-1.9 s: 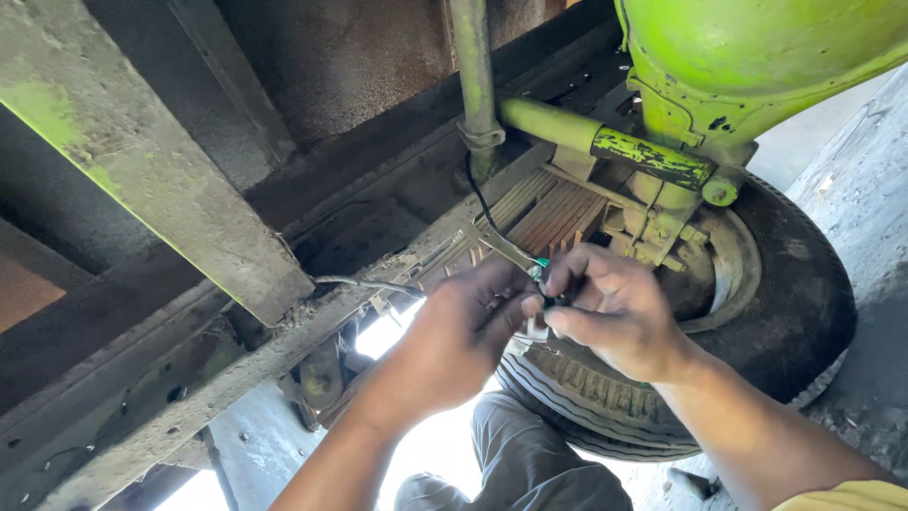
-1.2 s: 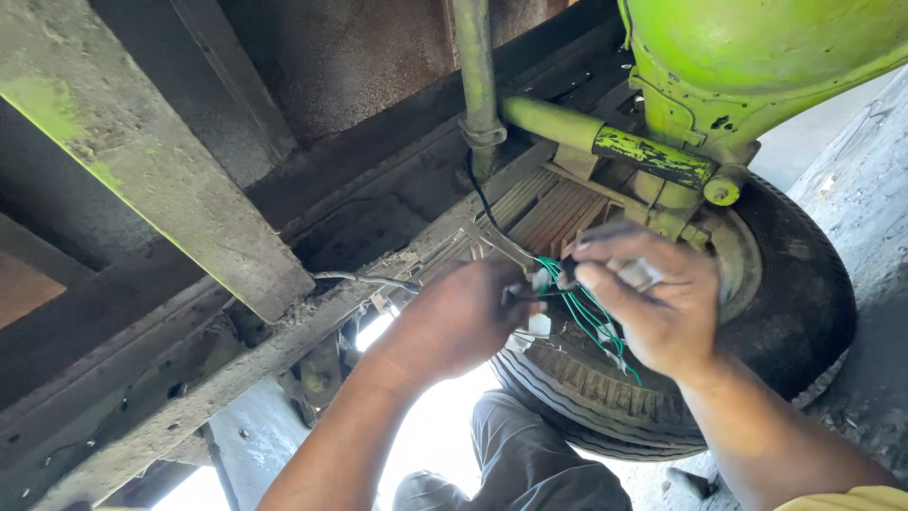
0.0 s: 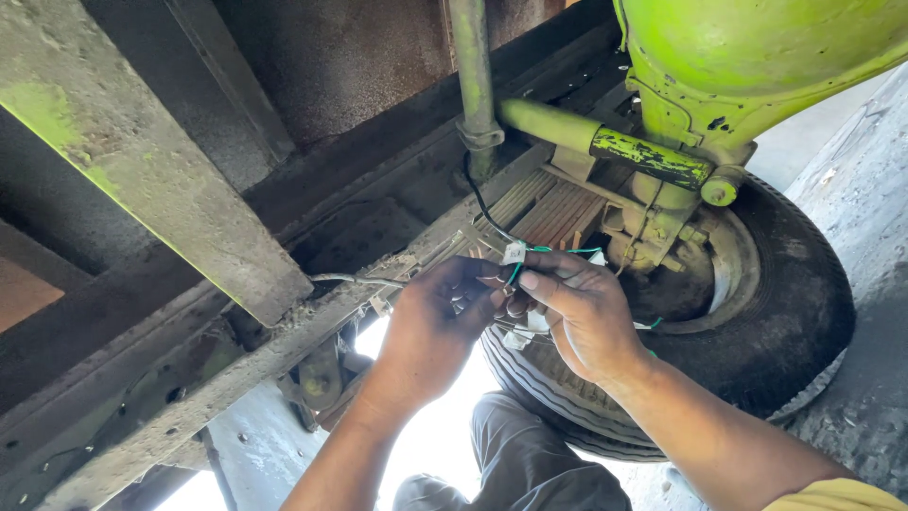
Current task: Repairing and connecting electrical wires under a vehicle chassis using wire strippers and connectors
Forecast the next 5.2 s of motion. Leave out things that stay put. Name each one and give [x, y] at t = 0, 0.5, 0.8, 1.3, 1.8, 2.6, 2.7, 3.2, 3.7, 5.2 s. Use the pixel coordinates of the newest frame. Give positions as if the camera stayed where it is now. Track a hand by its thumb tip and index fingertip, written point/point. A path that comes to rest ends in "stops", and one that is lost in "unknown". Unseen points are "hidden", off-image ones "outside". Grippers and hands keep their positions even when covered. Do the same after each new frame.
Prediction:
grey cable with thin tagged wires: [514, 324] [517, 322] [518, 323] [518, 324] [524, 331] [520, 333] [520, 333] [529, 336] [523, 339] [517, 339]
small black electrical tape roll: [511, 288] [510, 286] [514, 285] [516, 285] [524, 291] [509, 268] [509, 265] [519, 271] [503, 292] hidden
left hand: [499, 302]/[497, 280] [500, 295]/[508, 280] [501, 293]/[512, 276] [500, 298]/[516, 281] [519, 308]/[522, 289] [515, 284]/[509, 298] [513, 282]/[505, 294] [518, 287]/[508, 267] [507, 303]/[514, 289] [515, 276]/[499, 300]
right hand: [519, 278]/[518, 259] [522, 280]/[523, 262] [524, 285]/[525, 267] [528, 285]/[526, 268] [539, 294]/[544, 282] [523, 300]/[515, 285] [523, 293]/[515, 280] [526, 288]/[526, 277] [524, 296]/[516, 292] [526, 295]/[517, 288]

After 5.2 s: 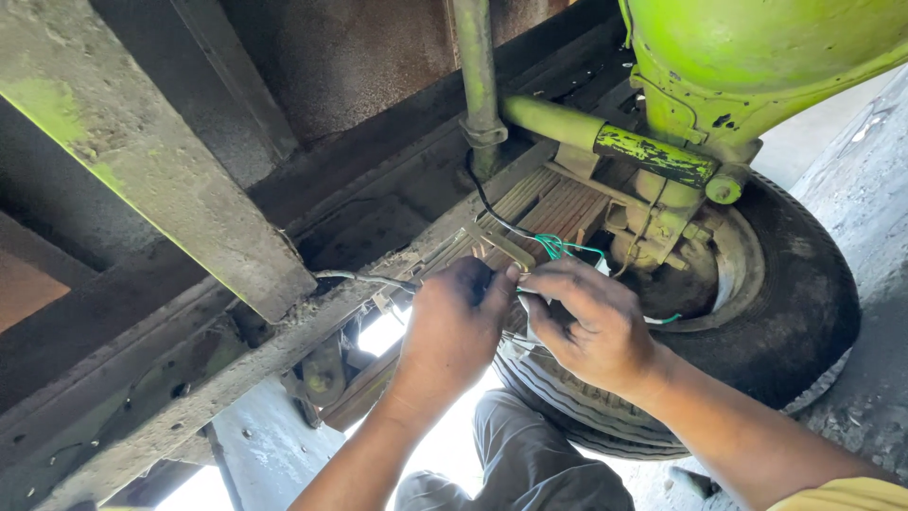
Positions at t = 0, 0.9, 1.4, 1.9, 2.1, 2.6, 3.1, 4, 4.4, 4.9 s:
black cable with green tagged wires: [552, 247] [547, 253] [542, 252] [539, 254] [539, 252] [534, 259] [522, 248] [553, 264] [550, 263] [538, 256]
small black electrical tape roll: hidden hidden hidden [511, 307] [513, 305] hidden hidden [513, 304] [507, 299] [509, 287]
left hand: [514, 273]/[498, 297] [516, 278]/[508, 308] [518, 268]/[511, 284] [524, 325]/[511, 310] [528, 327]/[513, 316] [511, 269]/[510, 285] [509, 302]/[506, 302] [506, 291]/[505, 281] [510, 330]/[502, 291] [500, 275]/[508, 298]
right hand: [525, 292]/[516, 285] [525, 295]/[520, 292] [530, 283]/[525, 279] [522, 290]/[521, 289] [525, 287]/[519, 285] [524, 298]/[514, 295] [528, 286]/[520, 286] [506, 322]/[508, 308] [533, 314]/[506, 299] [520, 274]/[523, 285]

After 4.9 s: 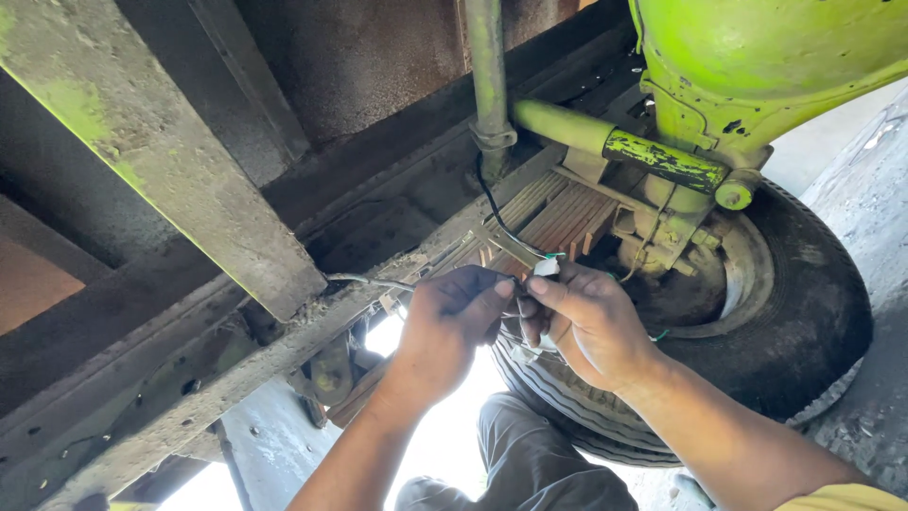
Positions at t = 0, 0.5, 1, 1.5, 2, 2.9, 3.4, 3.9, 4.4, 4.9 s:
black cable with green tagged wires: [549, 260] [548, 254] [551, 253] [544, 251] [567, 262] [568, 261] [566, 251] [552, 246] [545, 246] [550, 251]
grey cable with thin tagged wires: [516, 338] [518, 338] [522, 337] [517, 339] [522, 340] [494, 287] [511, 328] [521, 337] stops
small black electrical tape roll: [519, 290] [521, 300] [522, 288] hidden hidden [510, 319] hidden hidden hidden [529, 292]
left hand: [512, 278]/[518, 301] [511, 288]/[519, 306] [517, 289]/[526, 305] [513, 279]/[515, 289] [504, 282]/[502, 289] [513, 344]/[509, 317] [493, 277]/[501, 302] [519, 299]/[527, 316] [518, 287]/[524, 293] [519, 289]/[522, 300]
right hand: [531, 277]/[533, 289] [526, 280]/[537, 286] [530, 273]/[535, 285] [534, 265]/[540, 280] [499, 292]/[500, 299] [528, 331]/[519, 324] [520, 278]/[517, 297] [521, 274]/[536, 290] [513, 296]/[533, 280] [515, 320]/[519, 287]

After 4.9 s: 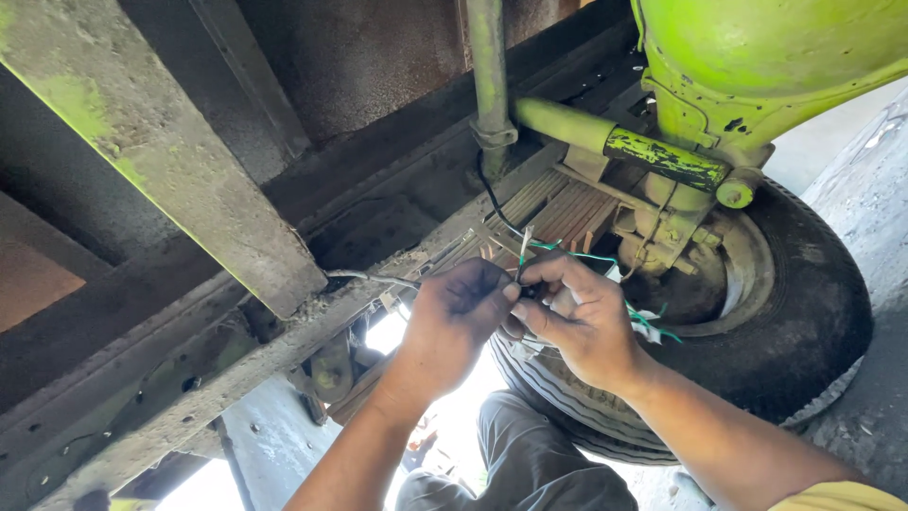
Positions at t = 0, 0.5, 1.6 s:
black cable with green tagged wires: [550, 250] [553, 245] [511, 251]
left hand: [519, 288]/[522, 298] [518, 296]/[509, 297] [500, 292]/[501, 305]
right hand: [515, 319]/[519, 286] [510, 303]/[516, 288] [537, 283]/[538, 271]

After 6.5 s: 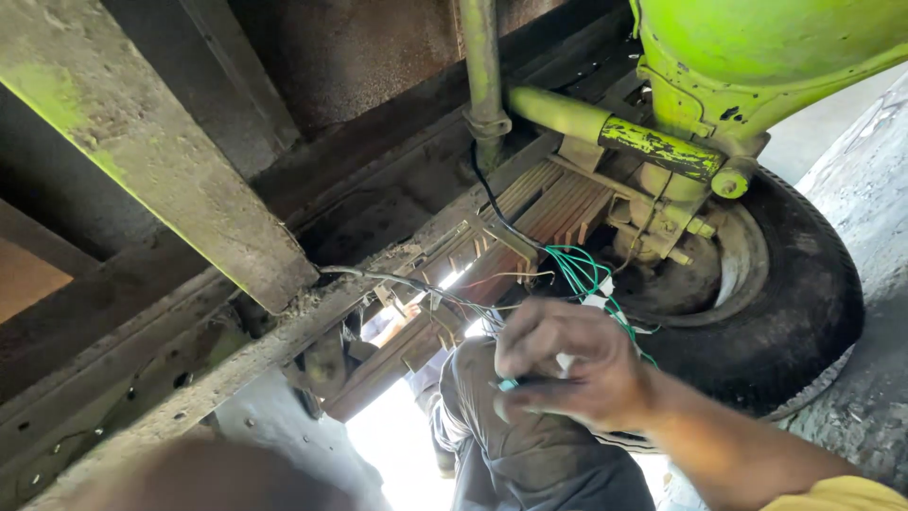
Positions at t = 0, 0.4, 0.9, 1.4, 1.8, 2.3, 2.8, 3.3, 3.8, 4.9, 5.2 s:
black cable with green tagged wires: [577, 268] [577, 268] [577, 268] [573, 259] [580, 242] stops
grey cable with thin tagged wires: [461, 295] [461, 295] [494, 299] [503, 298] [508, 289] [511, 273] [515, 264] [520, 266] [499, 260] [499, 249] [497, 243]
left hand: [391, 468]/[384, 444] [504, 349]/[513, 339] [443, 292]/[459, 273] [491, 332]/[490, 311] [479, 267]/[478, 257] [474, 250]/[473, 241] [487, 255]/[480, 248] [502, 277]/[495, 291] [463, 224]/[457, 247] [477, 214]/[480, 213] [482, 214]/[483, 211]
right hand: [503, 412]/[511, 381] [484, 373]/[505, 370] [644, 267]/[643, 231] [594, 295]/[592, 288] [585, 328]/[581, 307] [577, 309]/[568, 306] [585, 284]/[564, 278] [571, 268]/[563, 256] [566, 272]/[566, 259] [567, 270]/[565, 252] [561, 282]/[562, 274]

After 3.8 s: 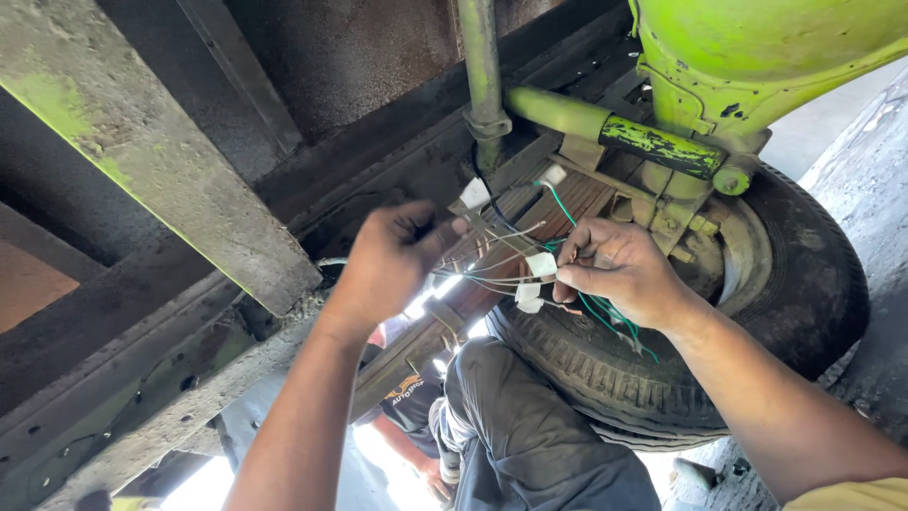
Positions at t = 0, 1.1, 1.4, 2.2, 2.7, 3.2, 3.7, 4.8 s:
black cable with green tagged wires: [596, 304] [596, 304] [596, 304] [584, 227] [576, 247] [576, 247] [579, 231] [570, 275]
grey cable with thin tagged wires: [494, 268] [493, 258] [491, 252] [498, 251] [492, 252] [491, 253] [489, 264] [490, 299]
left hand: [456, 233]/[451, 257] [471, 224]/[473, 222] [476, 224]/[476, 220] [464, 237]/[464, 240] [464, 241]/[461, 242] [457, 233]/[455, 240] [470, 223]/[454, 254] [522, 266]/[518, 261]
right hand: [561, 279]/[561, 265] [562, 276]/[560, 258] [556, 289]/[557, 280] [554, 245]/[550, 232] [527, 271]/[527, 258] [528, 277]/[528, 257] [538, 262]/[544, 243] [714, 244]/[743, 236]

